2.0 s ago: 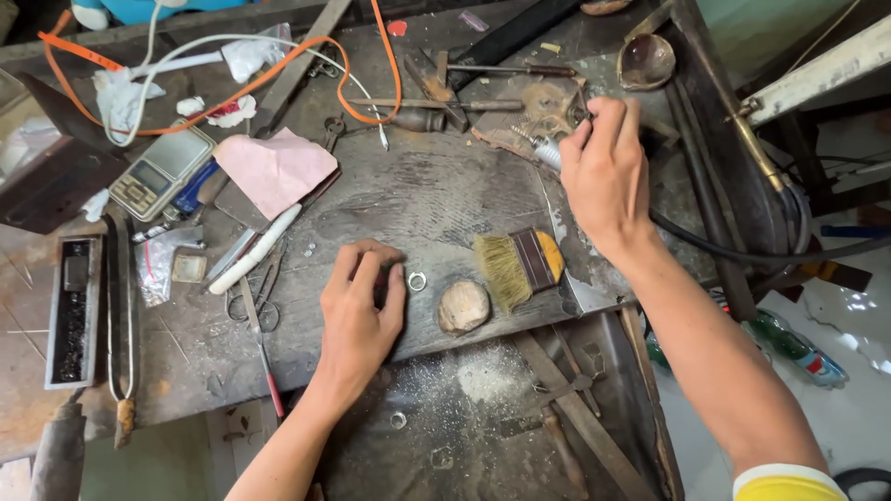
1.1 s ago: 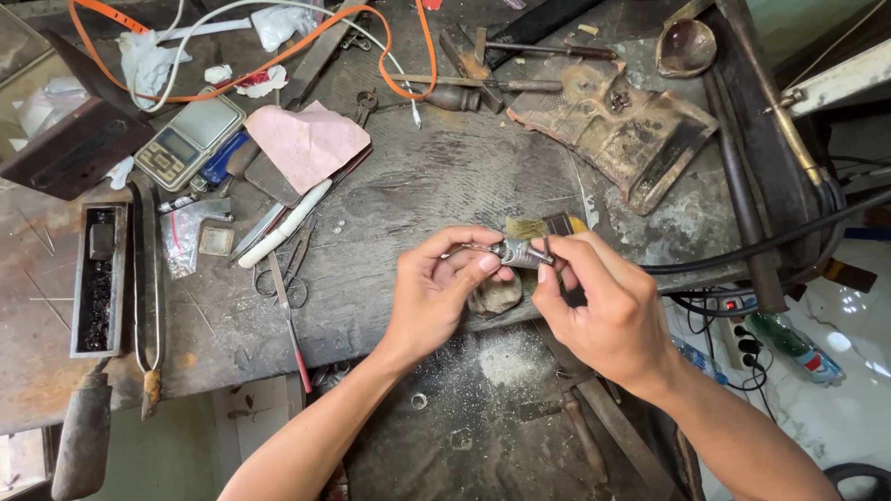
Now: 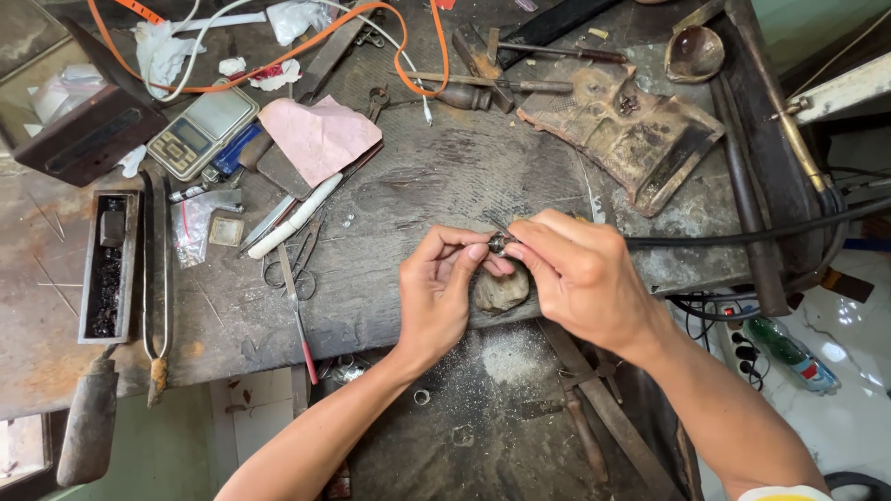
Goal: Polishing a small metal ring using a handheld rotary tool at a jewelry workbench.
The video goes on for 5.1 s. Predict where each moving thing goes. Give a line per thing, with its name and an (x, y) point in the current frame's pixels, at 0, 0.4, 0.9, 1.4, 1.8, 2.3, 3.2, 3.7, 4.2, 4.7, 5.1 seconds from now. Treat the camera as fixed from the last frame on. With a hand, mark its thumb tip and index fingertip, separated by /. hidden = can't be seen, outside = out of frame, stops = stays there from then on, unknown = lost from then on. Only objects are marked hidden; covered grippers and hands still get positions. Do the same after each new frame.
silver rotary tool handpiece: (518, 246) (523, 246) (531, 249) (577, 222) (570, 218) (574, 217) (567, 214) stops
white sanding stick: (295, 217) (295, 217) (295, 217) (295, 217) (295, 217) (295, 217) (295, 217) (307, 205) stops
red-handled needle file: (298, 315) (298, 315) (298, 315) (298, 315) (298, 315) (298, 315) (298, 315) (298, 315) (271, 271) (254, 264) (252, 263)
thin metal rotary bit: (479, 245) (479, 239) hidden hidden hidden (386, 227) stops
left hand: (480, 245)/(490, 238) (483, 239)/(486, 241) (475, 241)/(474, 241) (362, 202)/(354, 188) (346, 231)/(345, 211) (377, 231)/(371, 195) (254, 268)/(242, 237) (246, 243)/(253, 229) (271, 287)/(278, 258) (238, 272)/(249, 256) (240, 290)/(242, 275)
right hand: (518, 238)/(497, 238) (518, 237)/(499, 218) (523, 254)/(494, 236) (551, 215)/(543, 191) (553, 211)/(544, 191) (553, 210)/(543, 193) (551, 210)/(541, 189) (552, 203)/(551, 191) stops

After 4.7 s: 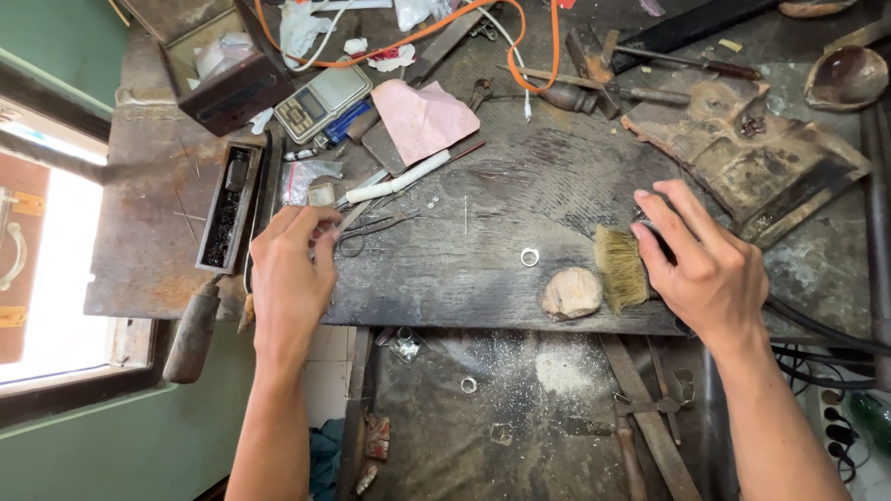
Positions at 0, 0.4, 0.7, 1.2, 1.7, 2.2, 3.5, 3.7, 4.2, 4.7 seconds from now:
silver rotary tool handpiece: (654, 230) (654, 227) (654, 230) (654, 230) (652, 228) (652, 229) (612, 253) (616, 254) (644, 260) (642, 250)
red-handled needle file: (343, 225) (340, 225) (340, 228) hidden hidden hidden (316, 235) stops
left hand: (327, 231)/(339, 218) (326, 248)/(329, 235) (349, 255)/(357, 246) (344, 235)/(343, 230) (343, 227)/(346, 216) (350, 231)/(337, 226) (547, 229)/(543, 238) (555, 227)/(550, 235) (552, 226)/(545, 234) (548, 219)/(540, 230)
right hand: (640, 217)/(641, 203) (640, 217)/(641, 203) (642, 216)/(642, 201) (640, 217)/(642, 202) (641, 218)/(643, 203) (637, 223)/(632, 200) (601, 251)/(599, 234) (605, 251)/(595, 218) outside outside

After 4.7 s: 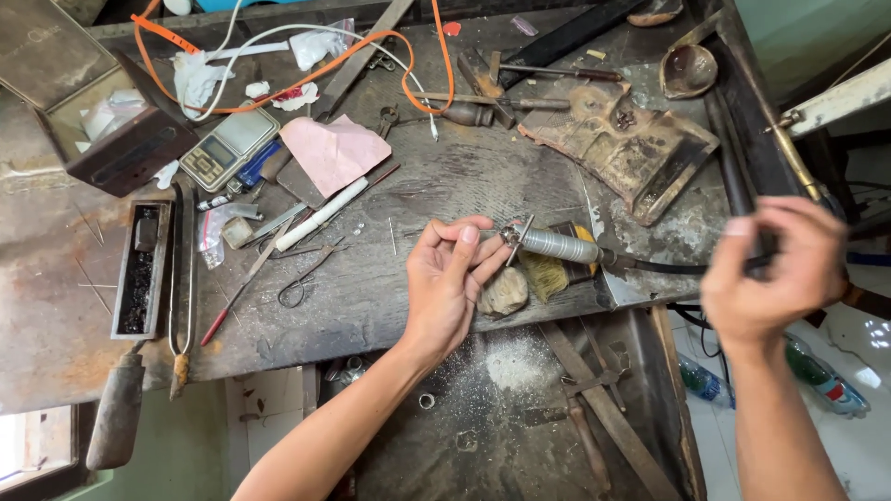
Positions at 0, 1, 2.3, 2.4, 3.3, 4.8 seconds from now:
silver rotary tool handpiece: (557, 245) (516, 237) hidden hidden (512, 243) (508, 250)
left hand: (470, 231)/(466, 242) (477, 233)/(470, 242) (492, 244)/(491, 236) (496, 246)/(498, 227) (499, 253)/(494, 233) (491, 254)/(482, 254)
right hand: (748, 214)/(764, 216) (545, 237)/(528, 231) (539, 243)/(505, 238) (539, 255)/(515, 250) (566, 258)/(548, 260) (555, 259)/(536, 267)

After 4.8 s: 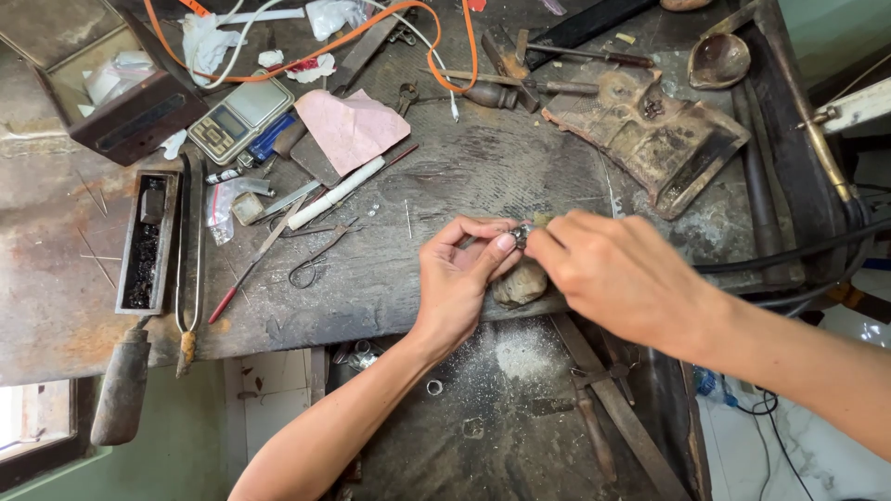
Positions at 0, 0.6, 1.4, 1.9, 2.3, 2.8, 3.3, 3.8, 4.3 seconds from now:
silver rotary tool handpiece: (526, 237) (526, 237) (537, 246) (587, 267) (551, 252) (544, 247) (569, 256) (600, 287) (718, 214)
wide brush with yellow handle: (546, 223) (546, 223) (546, 223) (546, 223) (546, 223) (546, 223) (546, 223) (546, 223) (599, 236)
T-shaped metal chuck key: (530, 232) (531, 238) (531, 245) (535, 250) (539, 253) (537, 246) (552, 221) (568, 194) hidden
left hand: (509, 240)/(499, 239) (518, 247)/(506, 244) (543, 273)/(517, 246) (568, 279)/(566, 245) (550, 262)/(552, 235) (546, 251)/(551, 231) (564, 267)/(545, 229) (596, 315)/(579, 276) (567, 258)/(567, 235)
right hand: (573, 247)/(553, 255) (569, 243)/(557, 247) (557, 247)/(550, 260) (570, 279)/(555, 277) (547, 254)/(554, 257) (542, 246)/(551, 251) (565, 197)/(562, 164) (633, 281)/(623, 262) (762, 214)/(773, 199)

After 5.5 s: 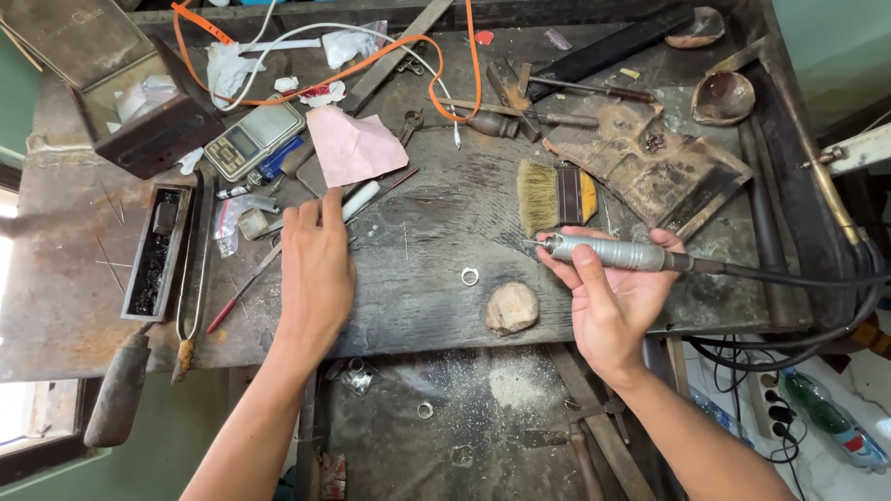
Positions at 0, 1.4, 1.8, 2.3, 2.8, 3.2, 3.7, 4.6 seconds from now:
silver rotary tool handpiece: (610, 253) (610, 248) (615, 250) (620, 254) (624, 284) (611, 291) (610, 297) (603, 298)
small silver ring: (469, 276) (469, 276) (469, 276) (511, 270) (519, 282) stops
white sanding stick: (356, 202) (397, 196) (370, 220) stops
small metal burr bit: (532, 242) (533, 238) (537, 237) (548, 240) (556, 277) (535, 279) (532, 283) (529, 284)
left hand: (315, 258)/(336, 193) (396, 211)/(391, 185) (412, 231)/(415, 207) (513, 280)/(521, 260) (516, 286)/(530, 254) (518, 293)/(530, 275) (512, 284)/(525, 272) (517, 286)/(521, 280)
right hand: (580, 259)/(642, 232) (599, 240)/(646, 228) (607, 244)/(647, 233) (616, 249)/(642, 234) (612, 281)/(635, 259) (591, 289)/(598, 272) (581, 292)/(590, 275) (566, 296)/(580, 282)

